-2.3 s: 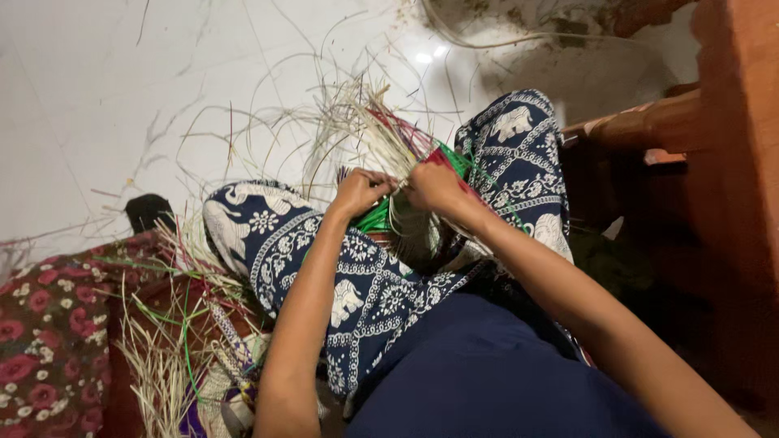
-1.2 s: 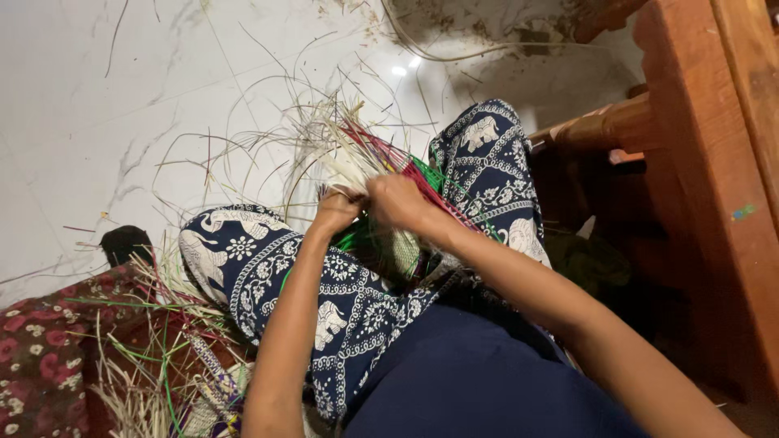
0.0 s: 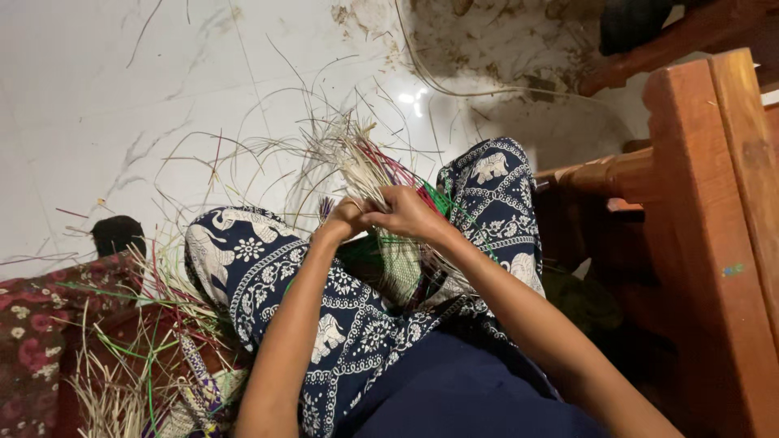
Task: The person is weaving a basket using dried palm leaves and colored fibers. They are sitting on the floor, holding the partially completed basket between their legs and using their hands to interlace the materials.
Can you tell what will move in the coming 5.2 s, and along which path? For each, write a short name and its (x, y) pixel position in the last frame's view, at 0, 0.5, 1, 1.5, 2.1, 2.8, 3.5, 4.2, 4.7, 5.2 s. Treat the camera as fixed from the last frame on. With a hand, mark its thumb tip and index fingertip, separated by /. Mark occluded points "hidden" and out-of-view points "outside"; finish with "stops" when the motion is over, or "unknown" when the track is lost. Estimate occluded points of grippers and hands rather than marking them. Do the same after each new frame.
left hand: (375, 215)/(377, 210) (376, 222)/(376, 219) (375, 219)/(378, 215) (378, 217)/(379, 215) (384, 220)/(382, 220) (389, 208)/(383, 212) (392, 217)/(382, 218) (389, 205)/(389, 205) (395, 213)/(390, 209) (388, 215)/(385, 214)
right hand: (373, 224)/(380, 217) (394, 215)/(400, 216) (374, 200)/(384, 189) (399, 223)/(402, 216) (382, 194)/(384, 203) (386, 210)/(399, 199) (406, 210)/(406, 214) (389, 205)/(392, 195) (411, 215)/(420, 214) (392, 193)/(391, 199)

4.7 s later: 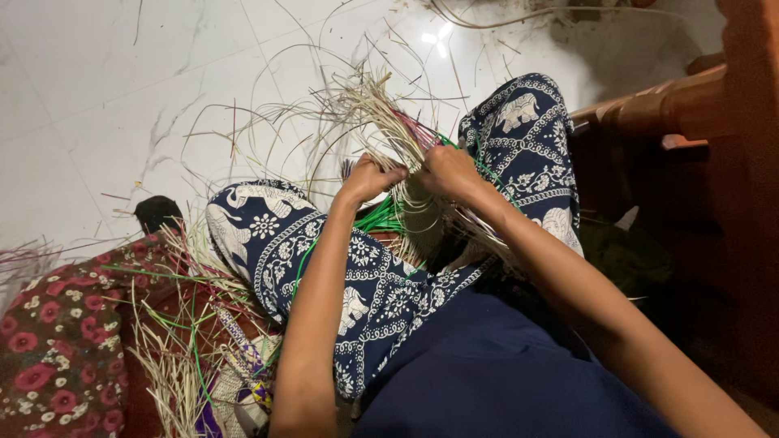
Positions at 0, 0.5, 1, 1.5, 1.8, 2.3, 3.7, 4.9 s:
right hand: (420, 176)/(430, 175) (396, 155)/(396, 161) (391, 168)/(396, 160) (413, 162)/(422, 164) (395, 137)/(407, 142) (397, 162)/(400, 153) (393, 168)/(404, 161) (422, 172)/(420, 159)

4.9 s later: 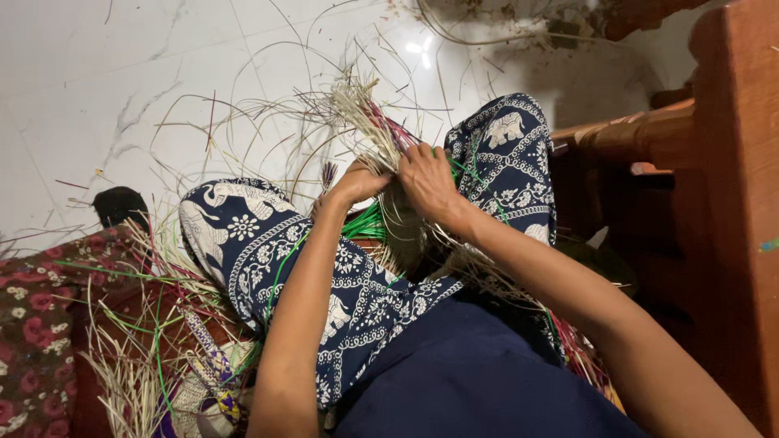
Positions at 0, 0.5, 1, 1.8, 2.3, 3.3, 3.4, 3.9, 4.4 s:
left hand: (390, 175)/(391, 166) (396, 175)/(393, 167) (394, 177)/(393, 171) (394, 169)/(391, 167) (402, 170)/(394, 164) (396, 169)/(384, 168) (395, 170)/(393, 165) (391, 174)/(388, 173) (312, 96)/(310, 102)
right hand: (414, 177)/(411, 165) (408, 165)/(416, 164) (404, 157)/(412, 160) (396, 157)/(410, 152) (416, 175)/(424, 173) (394, 156)/(402, 156) (401, 158)/(413, 155) (399, 171)/(405, 155) (415, 205)/(413, 202)

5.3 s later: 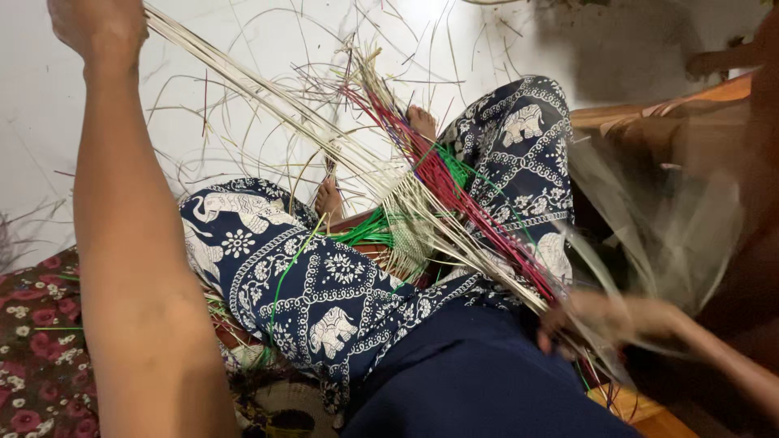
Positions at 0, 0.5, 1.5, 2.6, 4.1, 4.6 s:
left hand: outside (339, 98)/(337, 90) (409, 172)/(403, 165) (401, 167)/(409, 160) (413, 169)/(407, 168) (407, 163)/(409, 158)
right hand: (577, 361)/(550, 345) (559, 307)/(553, 315) (467, 166)/(461, 166) (391, 157)/(410, 159) (421, 166)/(439, 167) (404, 154)/(409, 140)

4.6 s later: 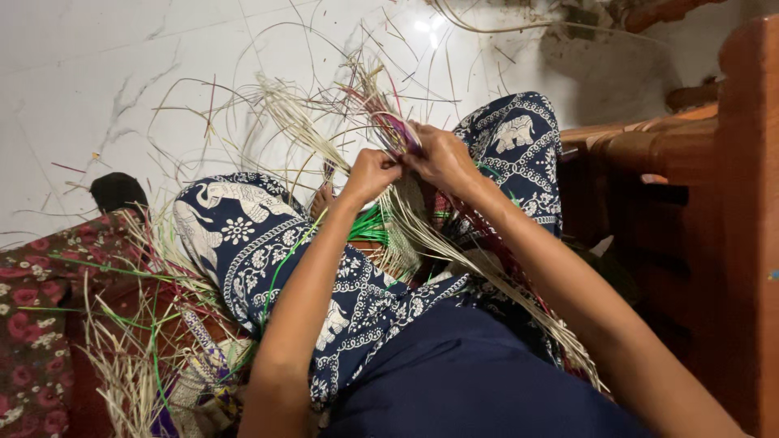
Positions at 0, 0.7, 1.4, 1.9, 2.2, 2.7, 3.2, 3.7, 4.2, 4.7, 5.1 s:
left hand: (401, 165)/(404, 161) (412, 173)/(402, 172) (412, 163)/(395, 174) (404, 164)/(403, 165) (403, 158)/(397, 162) (412, 171)/(410, 166) (399, 161)/(408, 154) (412, 162)/(400, 167) (407, 158)/(409, 155) (416, 156)/(407, 162) (412, 168)/(401, 175)
right hand: (401, 151)/(406, 139) (409, 146)/(421, 157) (423, 183)/(444, 176) (396, 132)/(397, 137) (402, 150)/(406, 144) (415, 155)/(428, 167) (407, 147)/(417, 140) (421, 155)/(424, 161) (402, 151)/(415, 140) (431, 175)/(446, 171) (427, 156)/(436, 165)

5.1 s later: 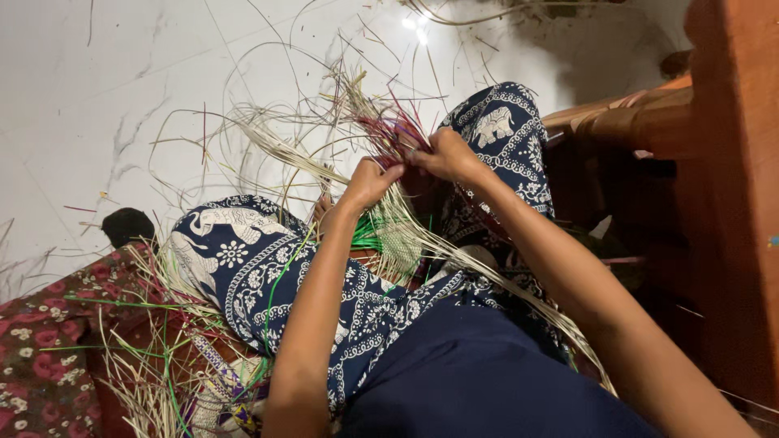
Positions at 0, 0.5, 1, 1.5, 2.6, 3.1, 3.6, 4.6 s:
left hand: (401, 171)/(391, 178) (398, 166)/(397, 168) (402, 173)/(400, 170) (403, 159)/(404, 161) (405, 167)/(403, 164) (396, 158)/(398, 162) (404, 156)/(401, 157) (403, 163)/(399, 165)
right hand: (412, 158)/(422, 166) (414, 146)/(412, 147) (385, 147)/(383, 146) (392, 145)/(398, 147) (404, 154)/(420, 157) (397, 157)/(406, 159) (407, 155)/(431, 152) (418, 156)/(435, 155)

